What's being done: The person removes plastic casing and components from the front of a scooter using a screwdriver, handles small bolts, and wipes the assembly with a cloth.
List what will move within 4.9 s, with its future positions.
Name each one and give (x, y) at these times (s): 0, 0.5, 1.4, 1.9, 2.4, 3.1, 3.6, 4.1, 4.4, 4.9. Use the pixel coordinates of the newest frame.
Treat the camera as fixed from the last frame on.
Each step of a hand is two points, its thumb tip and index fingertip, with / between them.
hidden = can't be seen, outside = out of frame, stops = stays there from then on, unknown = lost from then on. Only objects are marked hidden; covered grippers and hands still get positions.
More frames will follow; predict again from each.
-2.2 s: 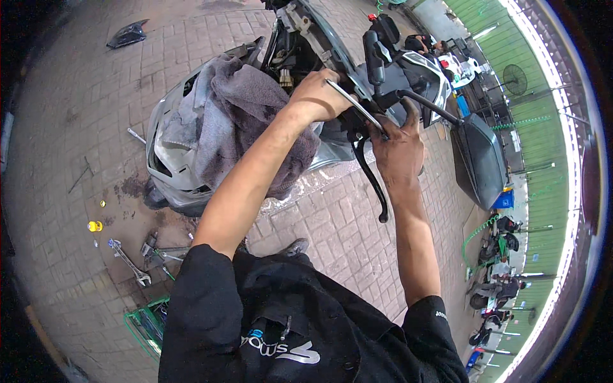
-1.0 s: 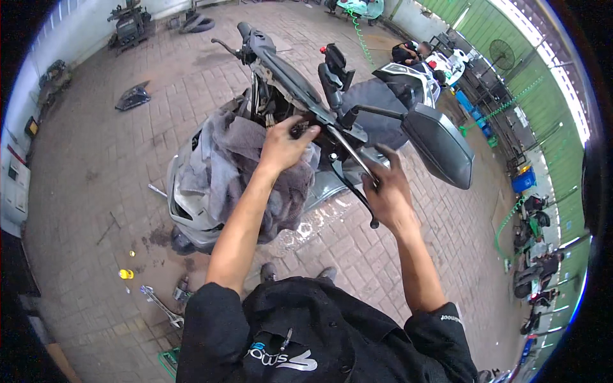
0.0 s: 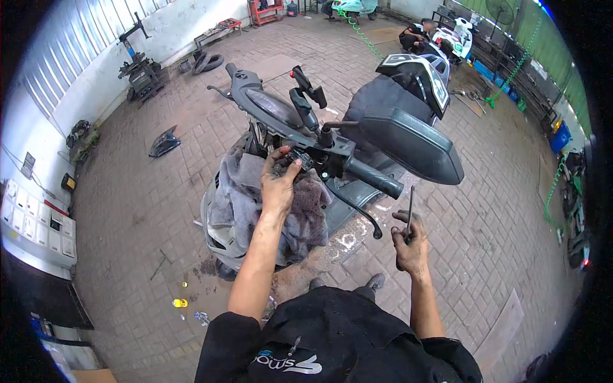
green and black screwdriver: (409, 226) (412, 235) (411, 243) (415, 260) (427, 300) (437, 320) (419, 289) (421, 263) (420, 263) (423, 284)
small black plastic cap: (284, 166) (291, 160) (303, 162) hidden hidden hidden hidden hidden hidden hidden
left hand: (300, 161)/(290, 149) (306, 157)/(294, 147) (317, 165)/(296, 153) (297, 166)/(279, 157) (357, 261)/(349, 257) (306, 231)/(303, 234) (349, 261)/(346, 265) (277, 246)/(268, 243) (282, 179)/(278, 176) (296, 154)/(292, 151)
right hand: (395, 232)/(396, 217) (399, 239)/(401, 226) (399, 244)/(402, 232) (420, 246)/(416, 247) (429, 288)/(425, 288) (433, 319)/(432, 322) (417, 287)/(417, 283) (417, 267)/(418, 262) (415, 266)/(417, 260) (417, 289)/(420, 284)

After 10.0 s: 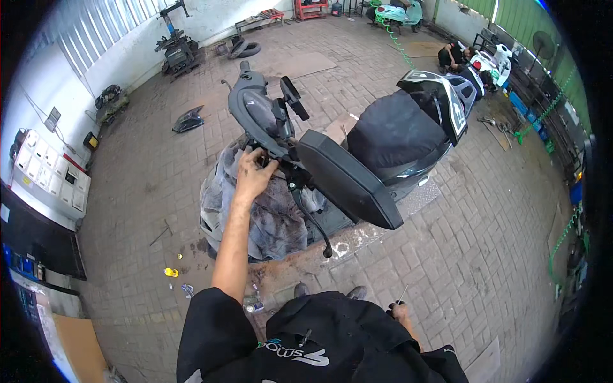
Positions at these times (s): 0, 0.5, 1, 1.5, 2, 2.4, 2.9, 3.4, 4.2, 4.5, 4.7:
green and black screwdriver: (397, 304) (399, 300) (397, 303) (392, 318) (395, 361) (396, 360) (393, 360) (389, 362) (394, 282) (392, 288) (396, 297)
left hand: (274, 161)/(266, 154) (274, 162)/(265, 156) (273, 162)/(265, 154) (287, 241)/(278, 233) (288, 245)/(280, 240) (292, 239)/(289, 239) (286, 239)/(282, 238) (302, 238)/(296, 240) (247, 232)/(244, 232) (276, 173)/(272, 166) (290, 166)/(286, 161)
right hand: (392, 305)/(395, 301) (393, 302)/(397, 298) (392, 305)/(397, 301) (390, 317)/(393, 313) (390, 362)/(393, 360) (392, 362)/(394, 362) (388, 362)/(390, 362) (386, 363)/(385, 365) (388, 282)/(392, 277) (385, 292)/(390, 286) (388, 300)/(393, 295)

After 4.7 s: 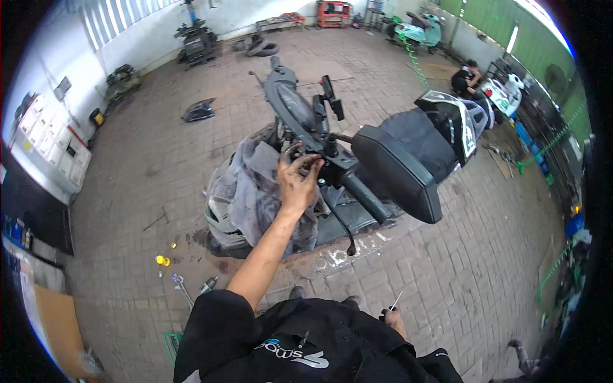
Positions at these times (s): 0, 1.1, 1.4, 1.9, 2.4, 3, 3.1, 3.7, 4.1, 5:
green and black screwdriver: (392, 308) (382, 318) (401, 323) (401, 312) (401, 325) (403, 333) stops
left hand: (319, 163)/(315, 157) (302, 174)/(293, 164) (282, 165)/(281, 158) (272, 168)/(267, 160) (291, 172)/(287, 161) (282, 167)/(279, 158) (282, 166)/(279, 158) (281, 165)/(279, 159) (281, 165)/(280, 159) (283, 171)/(283, 167)
right hand: (384, 310)/(389, 306) (376, 319)/(381, 316) (395, 323)/(401, 321) (396, 312)/(401, 310) (395, 324)/(399, 323) (397, 332)/(402, 331) stops

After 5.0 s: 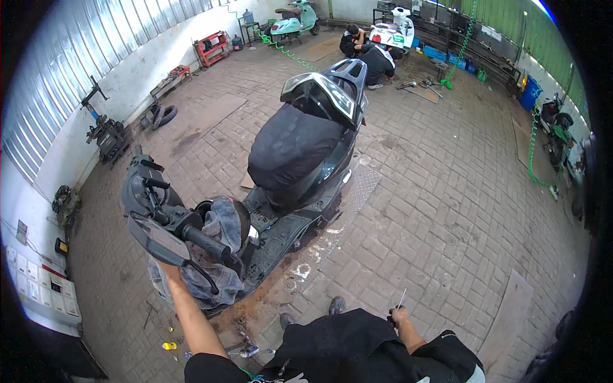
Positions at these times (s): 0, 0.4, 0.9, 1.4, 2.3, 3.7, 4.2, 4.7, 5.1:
green and black screwdriver: (397, 307) (400, 306) (380, 285) (222, 293) (195, 268) (208, 187) (107, 198) (121, 196) (125, 197)
gray towel: (206, 278) (206, 278) (206, 278) (188, 256) (186, 258) (185, 255) (180, 256) stops
left hand: (172, 241)/(171, 238) (175, 242)/(173, 239) (175, 236)/(160, 232) (208, 275)/(187, 264) (193, 293)/(194, 285) (205, 250)/(195, 234) (188, 237)/(160, 225) (195, 232)/(165, 221) (194, 228)/(166, 218)
right hand: (390, 310)/(395, 306) (392, 308)/(397, 304) (373, 290)/(377, 284) (227, 301)/(222, 289) (191, 268)/(192, 263) (231, 208)/(193, 166) (104, 196)/(109, 195) (118, 194)/(124, 193) (120, 192)/(127, 194)

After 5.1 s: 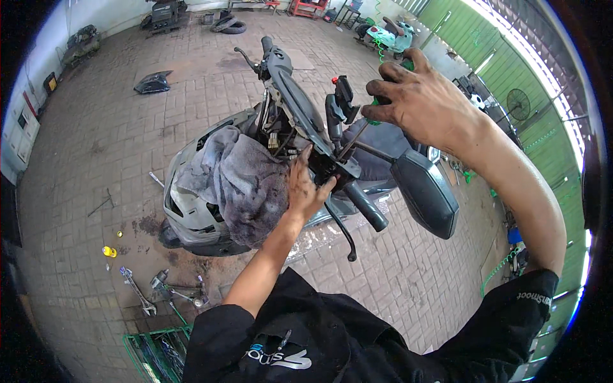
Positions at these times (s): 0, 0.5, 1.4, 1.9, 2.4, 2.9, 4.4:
left hand: (333, 178)/(309, 146) (332, 177)/(309, 148) (333, 177)/(327, 168) (330, 176)/(322, 164) (365, 147)/(356, 122) (346, 139)/(347, 113) (335, 129)/(337, 123)
right hand: (390, 111)/(374, 113) (394, 109)/(371, 109) (401, 115)/(376, 112) (391, 101)/(362, 80) (394, 91)/(378, 64) (374, 88)/(384, 76) (372, 74)/(364, 65)

